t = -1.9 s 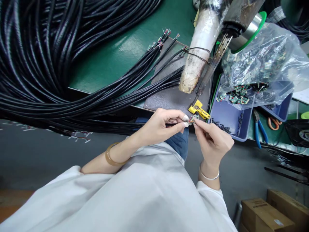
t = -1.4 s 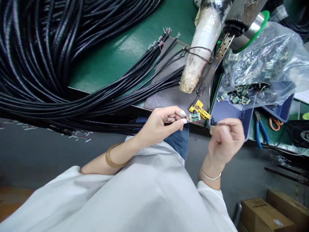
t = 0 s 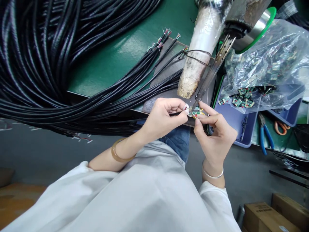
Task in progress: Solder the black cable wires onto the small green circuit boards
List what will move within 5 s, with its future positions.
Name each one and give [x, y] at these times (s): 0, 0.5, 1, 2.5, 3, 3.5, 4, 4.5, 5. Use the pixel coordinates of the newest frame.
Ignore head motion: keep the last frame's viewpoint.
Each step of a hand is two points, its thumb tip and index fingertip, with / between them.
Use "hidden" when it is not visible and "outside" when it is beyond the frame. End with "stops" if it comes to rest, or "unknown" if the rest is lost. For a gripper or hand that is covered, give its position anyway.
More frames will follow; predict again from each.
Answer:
thin solder wire: [208, 97] [209, 96] [206, 98] [205, 100] [203, 101] [203, 98] [205, 98] [205, 99] [203, 102]
left hand: [190, 114]/[188, 118] [188, 113]/[187, 120] [188, 115]/[187, 120] [188, 118]/[185, 124] [188, 117]/[186, 123] [190, 114]/[190, 119] [189, 115]/[189, 120] [190, 115]/[187, 121] [187, 119]/[184, 125]

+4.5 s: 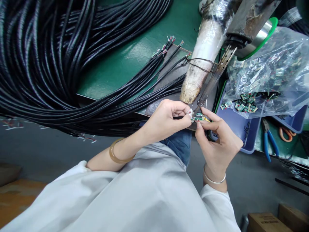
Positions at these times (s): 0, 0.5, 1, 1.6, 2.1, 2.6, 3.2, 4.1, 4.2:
small green circuit board: [198, 117] [197, 120] [195, 132] [194, 131] [190, 132] [192, 127] [195, 122] [197, 118] [196, 119]
black cable: [179, 117] [178, 120] [171, 130] [173, 131] [174, 131] [174, 126] [177, 121] [178, 117] [177, 118]
left hand: [191, 119]/[188, 126] [189, 123]/[185, 129] [189, 134]/[187, 134] [189, 133]/[187, 134] [188, 134]/[184, 138] [187, 129]/[185, 134] [189, 122]/[189, 128] [189, 117]/[189, 124] [189, 118]/[189, 125]
right hand: [199, 125]/[199, 129] [201, 125]/[203, 126] [204, 133]/[205, 133] [199, 135]/[195, 128] [194, 134]/[190, 129] [194, 136]/[190, 127] [197, 127]/[199, 129] stops

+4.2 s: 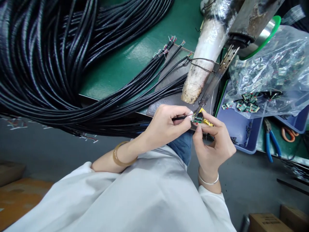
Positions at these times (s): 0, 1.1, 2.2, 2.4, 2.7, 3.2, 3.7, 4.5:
small green circuit board: [197, 119] [195, 123] [196, 121] [198, 134] [194, 165] [186, 133] [198, 133] [197, 131]
black cable: [179, 118] [178, 122] [179, 120] [179, 131] [174, 156] [166, 139] [175, 133] [180, 134]
thin solder wire: hidden hidden hidden hidden [234, 109] [223, 100] [208, 113] hidden
left hand: [190, 118]/[190, 126] [189, 122]/[190, 127] [191, 122]/[189, 127] [189, 136]/[191, 138] [184, 167]/[180, 170] [183, 138]/[179, 141] [189, 134]/[187, 136] [187, 138]/[188, 138]

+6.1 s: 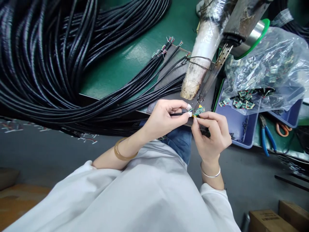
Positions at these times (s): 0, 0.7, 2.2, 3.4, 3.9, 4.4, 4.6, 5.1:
small green circuit board: [198, 111] [191, 124] [195, 115] hidden hidden hidden hidden hidden
black cable: [178, 113] [173, 122] [175, 119] hidden hidden hidden hidden hidden
thin solder wire: [201, 101] hidden [225, 93] [291, 103] [269, 88] [250, 75] stops
left hand: [190, 115]/[190, 115] [190, 126]/[182, 127] [191, 119]/[186, 120] [145, 102]/[139, 85] [149, 113]/[144, 95] [147, 104]/[142, 98] [146, 97]/[141, 98] [164, 103]/[165, 100]
right hand: [196, 120]/[196, 122] [240, 171]/[237, 167] [196, 124]/[197, 127] [223, 130]/[224, 125] [242, 92]/[242, 87] [228, 103]/[227, 102] [245, 108]/[243, 102] [228, 112]/[229, 113]

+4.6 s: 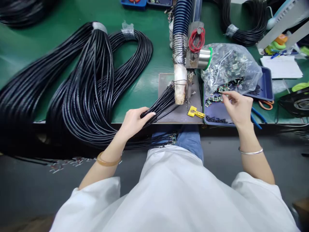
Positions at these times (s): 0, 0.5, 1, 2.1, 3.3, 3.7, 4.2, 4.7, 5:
thin solder wire: [205, 84] [205, 84] [205, 84] [205, 84] [205, 84] [205, 84] [205, 84] [197, 95] [196, 94]
black cable: hidden [167, 109] [128, 84] [167, 122] [178, 125] [177, 124] [179, 125] [176, 122] [178, 123]
small green circuit board: hidden hidden hidden [221, 102] [192, 120] [190, 119] [192, 120] [202, 117] [191, 121]
left hand: [153, 112]/[150, 114] [166, 111]/[167, 110] [137, 100]/[135, 103] [176, 120]/[174, 120] [190, 123]/[190, 124] [189, 122]/[188, 123] [193, 124]/[190, 127] [186, 120]/[182, 121] [189, 120]/[185, 125]
right hand: [224, 97]/[222, 94] [214, 104]/[215, 104] [214, 103]/[214, 104] [224, 101]/[225, 102] [193, 122]/[196, 124] [192, 122]/[195, 125] [195, 120]/[199, 124] [204, 120]/[207, 122] [193, 129]/[191, 128]

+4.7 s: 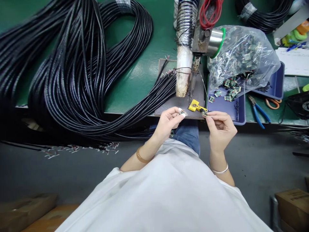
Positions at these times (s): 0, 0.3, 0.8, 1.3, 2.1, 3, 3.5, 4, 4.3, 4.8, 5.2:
thin solder wire: [204, 87] [202, 86] [202, 87] [202, 91] [200, 92] [198, 90] stops
black cable: [176, 116] [177, 118] [178, 119] [178, 117] [179, 117] [178, 110] stops
small green circuit board: [204, 113] [192, 117] [192, 119] [200, 110] [196, 112] [192, 105] stops
left hand: [187, 115]/[182, 116] [190, 116]/[185, 120] [190, 118]/[185, 118] [191, 114]/[186, 117] [191, 115]/[190, 117] [190, 106]/[187, 111] [188, 105]/[187, 109] [190, 108]/[187, 110] [190, 106]/[186, 108] stops
right hand: [207, 116]/[210, 119] [194, 125]/[192, 125] [196, 122]/[197, 125] [203, 119]/[204, 119] [196, 122]/[197, 122] [193, 115]/[194, 117] [193, 113]/[192, 114] stops

